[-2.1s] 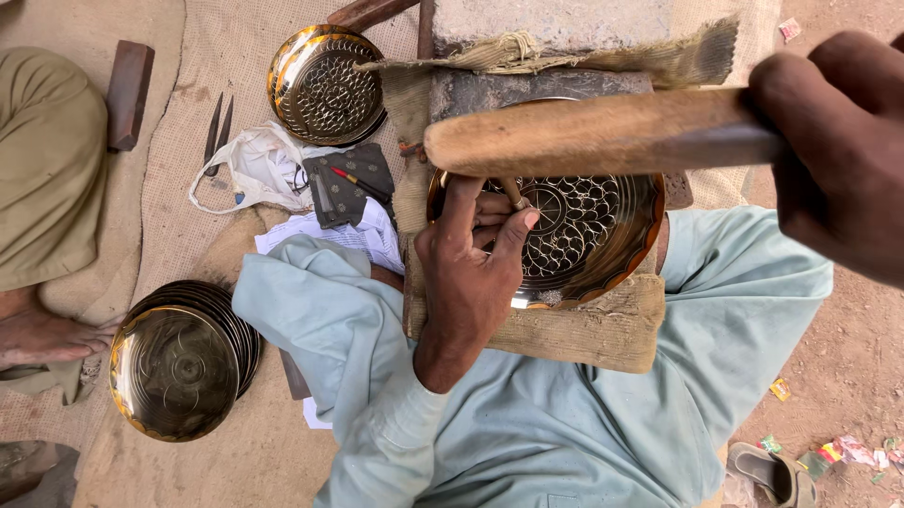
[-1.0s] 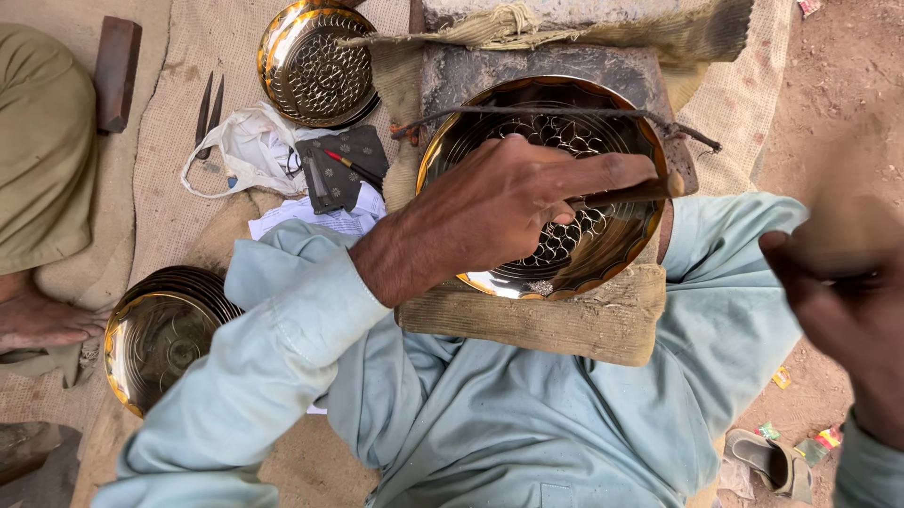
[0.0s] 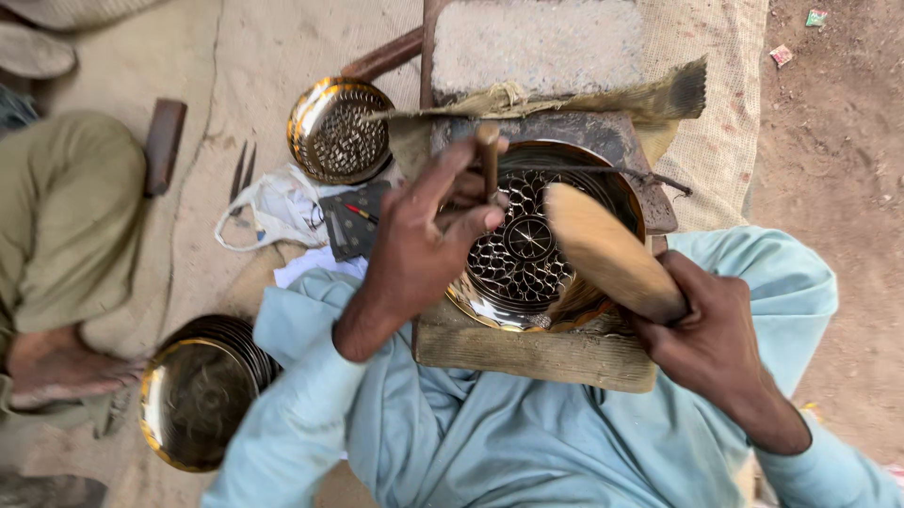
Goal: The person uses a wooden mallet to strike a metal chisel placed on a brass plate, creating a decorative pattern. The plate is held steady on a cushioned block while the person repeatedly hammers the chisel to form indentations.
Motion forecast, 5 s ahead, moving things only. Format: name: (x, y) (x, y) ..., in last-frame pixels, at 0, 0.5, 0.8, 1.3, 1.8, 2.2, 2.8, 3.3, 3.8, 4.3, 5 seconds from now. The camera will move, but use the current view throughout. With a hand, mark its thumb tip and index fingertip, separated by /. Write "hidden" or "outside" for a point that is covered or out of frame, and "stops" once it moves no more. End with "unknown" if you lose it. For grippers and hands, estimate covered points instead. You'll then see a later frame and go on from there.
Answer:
wooden mallet: (617, 254) (644, 164) (760, 122) (556, 117) (565, 157) (638, 133) (720, 224) (807, 260) (624, 258) (628, 136) (563, 146)
metal chisel: (489, 165) (545, 200) (559, 194) (498, 203) (497, 222) (542, 202) (580, 220) (614, 241) (476, 158) (537, 196) (531, 179)
left hand: (502, 210)/(490, 139) (531, 233)/(549, 168) (540, 229)/(561, 163) (523, 229)/(487, 181) (519, 236)/(487, 195) (541, 241)/(541, 180) (551, 237)/(601, 178) (554, 245)/(620, 212) (496, 206)/(481, 142) (531, 230)/(544, 171) (534, 221)/(524, 157)
right hand: (632, 305)/(642, 270) (696, 223)/(721, 162) (739, 198)/(779, 142) (737, 114)/(691, 82) (714, 109)/(672, 80) (749, 172)/(777, 132) (772, 253)/(788, 259) (740, 282)/(761, 293) (638, 323)/(648, 292) (667, 222)/(708, 163) (742, 158)/(740, 118)

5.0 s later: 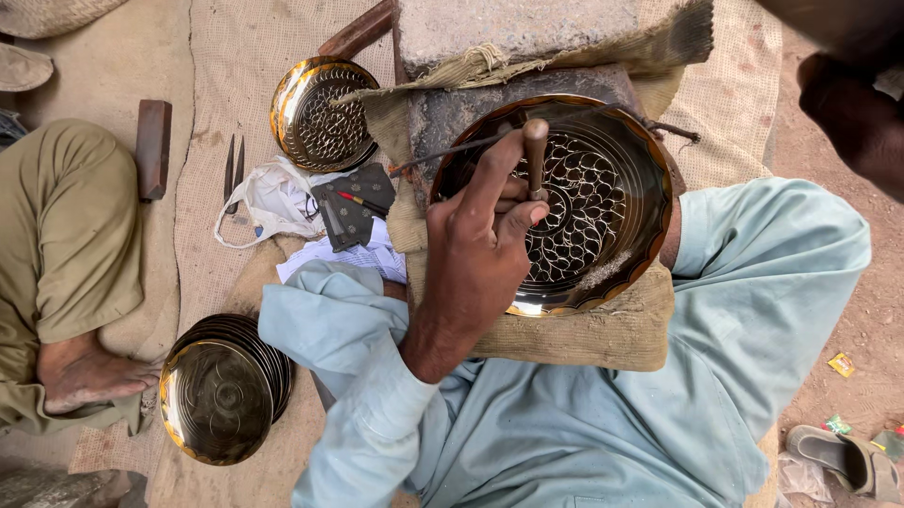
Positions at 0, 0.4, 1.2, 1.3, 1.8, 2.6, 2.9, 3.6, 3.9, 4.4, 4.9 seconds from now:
wooden mallet: (572, 114) (544, 119) (656, 69) (688, 90) (761, 145) (738, 206) (620, 236) (688, 115) (682, 77) (552, 139) (530, 140)
metal chisel: (535, 159) (483, 207) (548, 171) (556, 177) (587, 174) (620, 211) (491, 156) (550, 177) (547, 172) (489, 215) (484, 209)
left hand: (542, 206)/(525, 136) (523, 215)/(478, 198) (558, 217)/(545, 145) (564, 216)/(552, 137) (558, 218)/(586, 139) (570, 231)/(643, 179) (511, 203)/(489, 119) (536, 212)/(551, 145) (540, 208)/(543, 139) (515, 212)/(476, 197) (516, 218)/(472, 194)
right hand: (785, 110)/(782, 62) (771, 107)/(765, 67) (799, 120)/(806, 87) (808, 123)/(815, 90) (816, 181)/(834, 157) (790, 215)/(814, 202) (642, 290)/(658, 250) (764, 168)/(778, 98) (805, 115)/(808, 56) (741, 67)/(695, 12) (753, 94)/(699, 35)

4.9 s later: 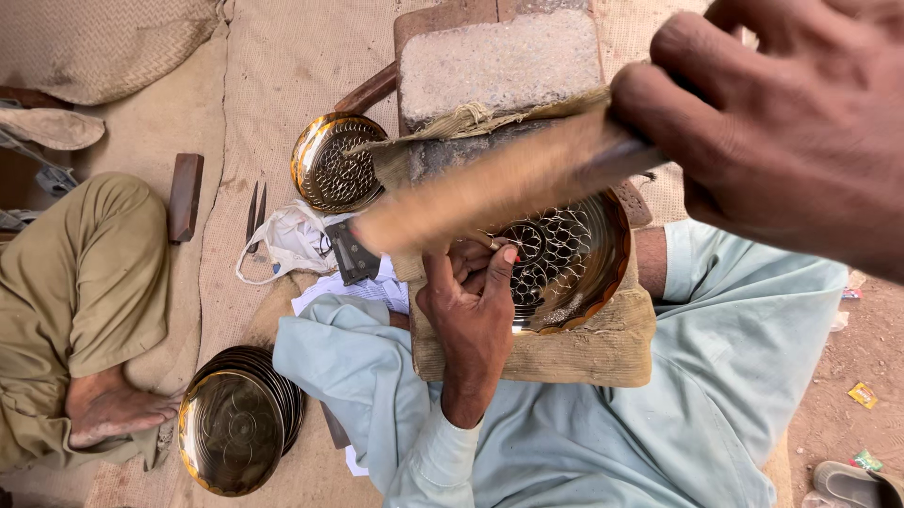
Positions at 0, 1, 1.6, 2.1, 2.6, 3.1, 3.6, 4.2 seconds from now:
wooden mallet: (516, 181) (672, 205) (680, 231) (641, 149) (660, 193) (535, 123) (597, 175) (668, 181)
metal chisel: (483, 240) (546, 235) (564, 241) (525, 209) (530, 225) (476, 214) (499, 229) (538, 225)
left hand: (511, 247)/(473, 228) (541, 248)/(576, 198) (540, 261)/(579, 213) (521, 246)/(526, 175) (521, 237)/(561, 183) (506, 243)/(464, 195) (517, 248)/(484, 198) (534, 247)/(537, 186)
right hand: (693, 140)/(641, 97) (756, 218)/(782, 179) (740, 253)/(761, 217) (647, 245)/(676, 219) (745, 191)/(761, 162) (716, 119)/(658, 87) (758, 174)/(721, 138) (787, 222)/(793, 202)

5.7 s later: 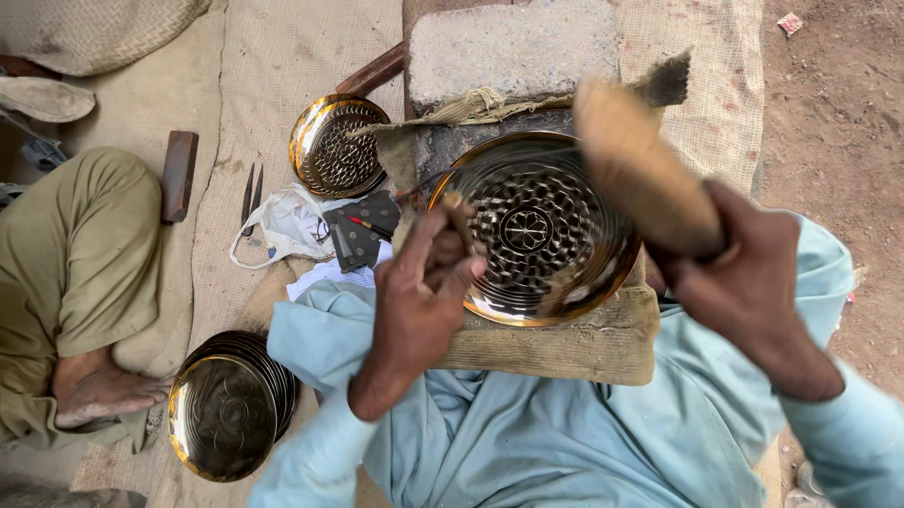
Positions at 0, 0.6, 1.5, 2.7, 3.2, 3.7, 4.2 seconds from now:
wooden mallet: (650, 172) (693, 159) (508, 146) (843, 284) (728, 257) (662, 141) (813, 131)
metal chisel: (463, 229) (563, 196) (491, 214) (619, 227) (605, 229) (540, 192) (552, 195)
left hand: (485, 257)/(465, 202) (537, 231)/(561, 164) (521, 237)/(480, 193) (562, 241)/(623, 197) (548, 237)/(617, 203) (526, 231)/(541, 158) (524, 227)/(545, 169)
right hand: (641, 238)/(673, 212) (741, 213)/(777, 164) (707, 143)/(649, 101) (788, 284)/(796, 290) (734, 292)/(750, 277) (652, 218)/(690, 175) (776, 174)/(797, 165)

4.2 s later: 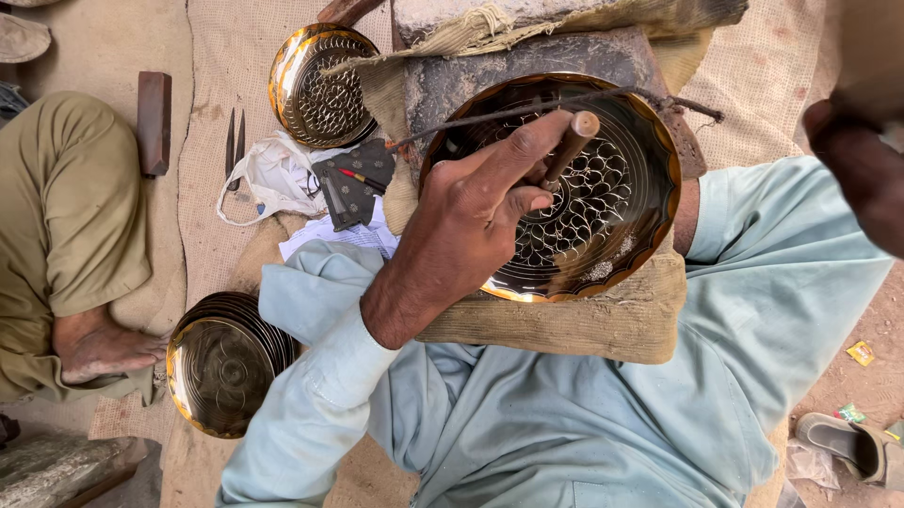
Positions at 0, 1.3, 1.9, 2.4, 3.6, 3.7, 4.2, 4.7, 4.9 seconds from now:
wooden mallet: (873, 63) (701, 66) (793, 185) (783, 206) (748, 109) (834, 77) (789, 156) (818, 247) (763, 270)
metal chisel: (568, 150) (554, 155) (638, 189) (608, 172) (565, 158) (573, 154) (606, 181) (646, 232) (645, 250)
left hand: (532, 187)/(561, 117) (550, 192)/(549, 112) (578, 200)/(645, 158) (572, 195)/(626, 146) (536, 193)/(565, 118) (540, 194)/(566, 127) (562, 201)/(621, 142) (559, 213)/(636, 211) (545, 218)/(626, 223)
right hand: (820, 117)/(847, 106) (813, 139)/(835, 144) (806, 225)/(821, 239) (779, 243)/(805, 236) (798, 147)/(820, 148) (799, 150)/(823, 151) (803, 193)/(831, 199) (775, 237)/(805, 256) (744, 248)/(779, 257)

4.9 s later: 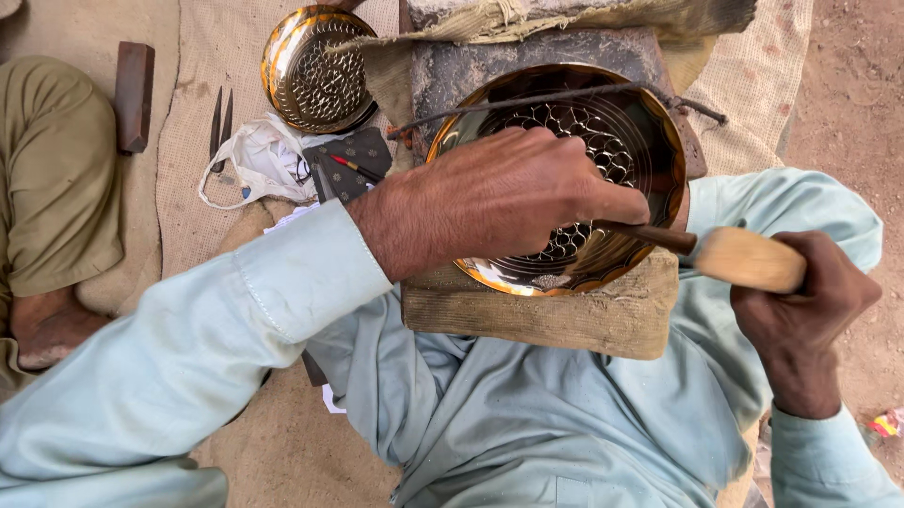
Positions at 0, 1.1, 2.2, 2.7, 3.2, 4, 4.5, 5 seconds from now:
wooden mallet: (751, 261) (688, 305) (688, 305) (688, 305) (688, 305) (782, 199) (711, 196) (728, 202)
metal chisel: (647, 234) (304, 193) (369, 132) (342, 156) (427, 190) (613, 207) (592, 196) (602, 199)
large patterned brass plate: (557, 179) (557, 179) (527, 192) (518, 189) (540, 195) stops
left hand: (548, 201)/(629, 207) (348, 228)/(322, 183) (410, 185)/(388, 129) (405, 186)/(384, 146) (444, 235)/(439, 211) (576, 233)/(629, 172) (573, 228)/(597, 163) (571, 240)/(599, 175)
right hand: (734, 240)/(766, 249) (694, 260)/(694, 242) outside outside (741, 130)/(746, 101) (760, 278)/(795, 232) (795, 263)/(767, 191) (770, 309)/(764, 242)

